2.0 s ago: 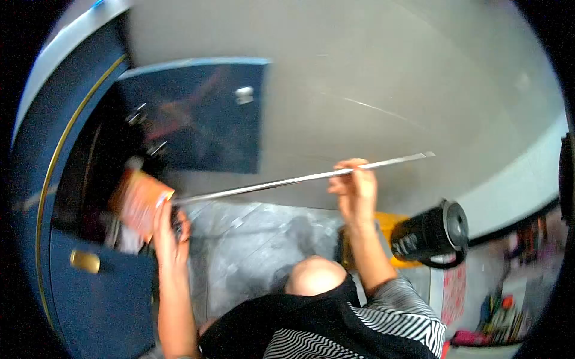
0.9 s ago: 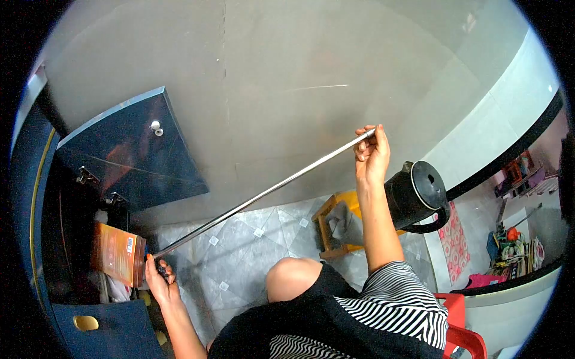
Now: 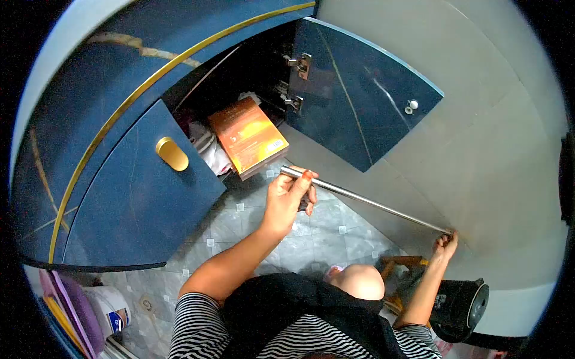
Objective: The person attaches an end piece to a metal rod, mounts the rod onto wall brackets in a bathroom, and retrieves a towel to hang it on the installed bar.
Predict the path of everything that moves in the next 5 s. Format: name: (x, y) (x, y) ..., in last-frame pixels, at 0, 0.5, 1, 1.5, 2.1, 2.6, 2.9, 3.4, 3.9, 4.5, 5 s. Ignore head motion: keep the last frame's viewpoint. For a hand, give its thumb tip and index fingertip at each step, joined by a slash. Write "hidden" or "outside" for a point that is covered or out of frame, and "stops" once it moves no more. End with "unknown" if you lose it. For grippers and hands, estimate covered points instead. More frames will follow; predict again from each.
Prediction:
telescopic metal rod: (370, 203) (376, 205) (385, 209) (382, 211) (404, 212) (412, 215) (409, 212) (412, 217) (452, 225) (368, 164) (364, 194)
gray plastic rod end piece: hidden hidden hidden hidden hidden (298, 180) (296, 181) (296, 183) (290, 174) (263, 159) (247, 151)
gray plastic rod end piece: (304, 203) (284, 194) (278, 193) (272, 189) (296, 201) (287, 198) (286, 197) (291, 195) (282, 195) (258, 181) (244, 174)
left hand: (307, 174)/(314, 177) (286, 170)/(287, 179) (279, 172)/(280, 178) (276, 168)/(278, 174) (297, 177)/(307, 187) (287, 171)/(302, 175) (288, 173)/(300, 176) (294, 175)/(301, 176) (275, 161)/(294, 174) (248, 151)/(268, 154) (232, 145)/(250, 149)
right hand: (456, 231)/(450, 230) (461, 229)/(456, 226) (462, 230)/(457, 227) (465, 238)/(458, 233) (434, 218)/(426, 213) (460, 223)/(452, 221) (461, 223)/(452, 219) (460, 228)/(452, 224) (477, 225)/(468, 222) (404, 202)/(409, 212) (402, 215)/(415, 221)

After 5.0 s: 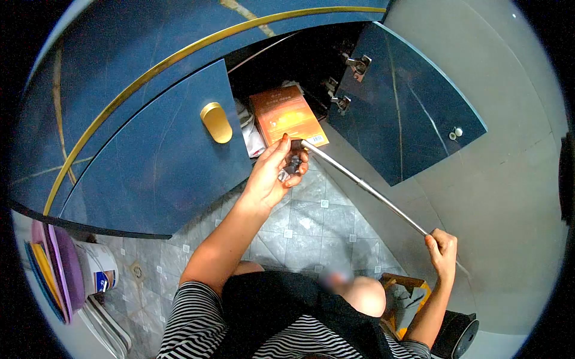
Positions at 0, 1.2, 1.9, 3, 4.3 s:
telescopic metal rod: (395, 209) (405, 251) (409, 248) (475, 248) (459, 241)
gray plastic rod end piece: (289, 169) (321, 206) hidden (319, 208) (342, 206)
left hand: (282, 136)/(300, 144) (341, 185)/(334, 196) (341, 194)/(339, 196) (335, 191)/(336, 206) (350, 191)/(359, 188)
right hand: (427, 236)/(436, 244) (375, 233)/(373, 223) (369, 220)/(368, 232) unknown

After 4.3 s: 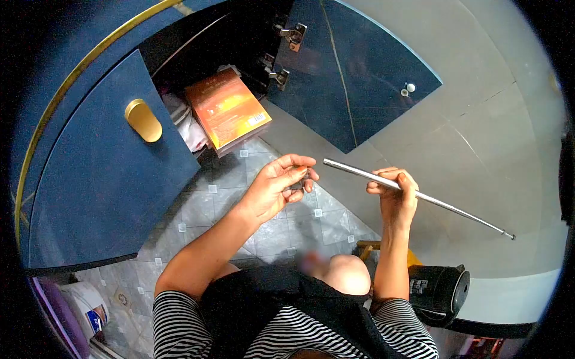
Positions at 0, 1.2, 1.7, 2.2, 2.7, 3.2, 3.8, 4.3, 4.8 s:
telescopic metal rod: (431, 200) (426, 211) (424, 214) (429, 215) (447, 221) (451, 222) (437, 216) (447, 200) (436, 197)
gray plastic rod end piece: hidden (299, 167) (302, 168) (303, 175) (309, 193) (317, 194) (305, 185) (298, 179) (298, 175)
gray plastic rod end piece: (296, 184) (292, 185) (283, 175) (285, 178) hidden hidden hidden (284, 195) (277, 183)
left hand: (301, 167)/(312, 162) (290, 151)/(306, 159) (307, 172)/(305, 160) (309, 184)/(305, 169) (313, 201)/(317, 187) (322, 203)/(325, 187) (310, 189)/(314, 183) (294, 165)/(293, 182) (300, 166)/(300, 176)
right hand: (405, 174)/(381, 175) (394, 184)/(370, 185) (395, 185)/(371, 184) (398, 188)/(375, 187) (401, 201)/(384, 203) (397, 199)/(376, 203) (390, 190)/(366, 194) (416, 192)/(410, 188) (421, 189)/(411, 189)

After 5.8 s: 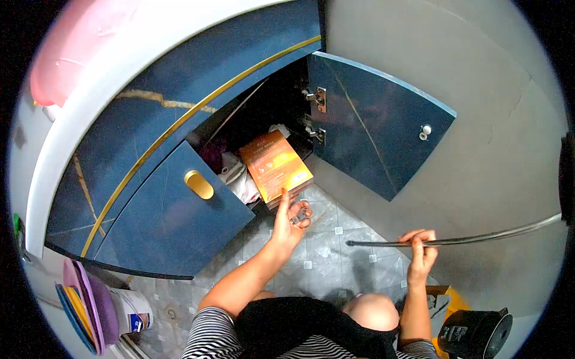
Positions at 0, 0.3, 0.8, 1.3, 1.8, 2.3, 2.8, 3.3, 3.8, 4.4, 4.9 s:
telescopic metal rod: (467, 240) (447, 222) (437, 207) (437, 204) (420, 208) (437, 179) (441, 82) (431, 94) (487, 161) (483, 189) (511, 192)
gray plastic rod end piece: (531, 132) hidden (501, 93) (511, 95) (456, 83) outside outside hidden hidden hidden hidden
gray plastic rod end piece: (300, 216) (295, 211) (298, 225) (299, 214) (315, 201) (337, 183) (358, 164) (372, 174) (358, 161) (366, 163) (382, 139)
left hand: (285, 191)/(300, 195) (282, 188)/(291, 193) (288, 200)/(297, 200) (288, 193)/(294, 192) (274, 177)/(287, 184) (320, 179)/(338, 163) (361, 172)/(370, 154) (376, 171)/(387, 160) (342, 148)/(368, 157) (366, 172)/(370, 161) (384, 143)/(380, 121)
right hand: (417, 237)/(415, 242) (402, 240)/(399, 240) (391, 244)/(387, 242) (390, 241)/(385, 239) (389, 245)/(384, 242) (407, 226)/(402, 220) (415, 208)/(410, 198) (410, 216)/(405, 208) (400, 210)/(393, 203) (387, 194)/(384, 191) (390, 155)/(393, 136)

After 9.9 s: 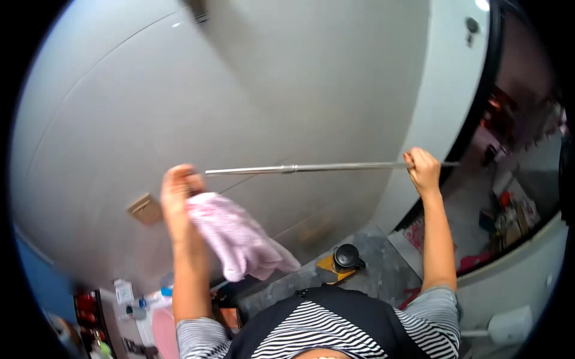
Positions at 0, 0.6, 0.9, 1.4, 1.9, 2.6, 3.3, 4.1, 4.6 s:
telescopic metal rod: (341, 167) (344, 167) (330, 164) (335, 178) (302, 180) (290, 196) (364, 179) (398, 109) (381, 112)
gray plastic rod end piece: hidden hidden hidden hidden (189, 192) (186, 197) (215, 200) (335, 171) (283, 143)
gray plastic rod end piece: hidden (199, 186) (209, 188) (232, 198) (216, 198) (213, 207) (214, 206) (250, 189) (232, 174)
pink towel: (235, 238) (239, 234) (252, 235) (264, 238) (257, 237) (241, 243) (253, 250) (300, 238) (269, 231)
left hand: (181, 174)/(190, 171) (178, 171)/(200, 166) (194, 173)/(211, 169) (216, 181)/(225, 176) (197, 186)/(211, 183) (197, 195)/(210, 193) (194, 195)/(206, 198) (237, 178)/(242, 170) (217, 164)/(222, 158)
right hand: (408, 155)/(414, 157) (399, 151)/(409, 156) (396, 148)/(405, 153) (399, 171)/(408, 171) (376, 178)/(383, 171) (351, 198)/(363, 193) (417, 173)/(429, 168) (439, 88)/(447, 90) (447, 89)/(456, 94)

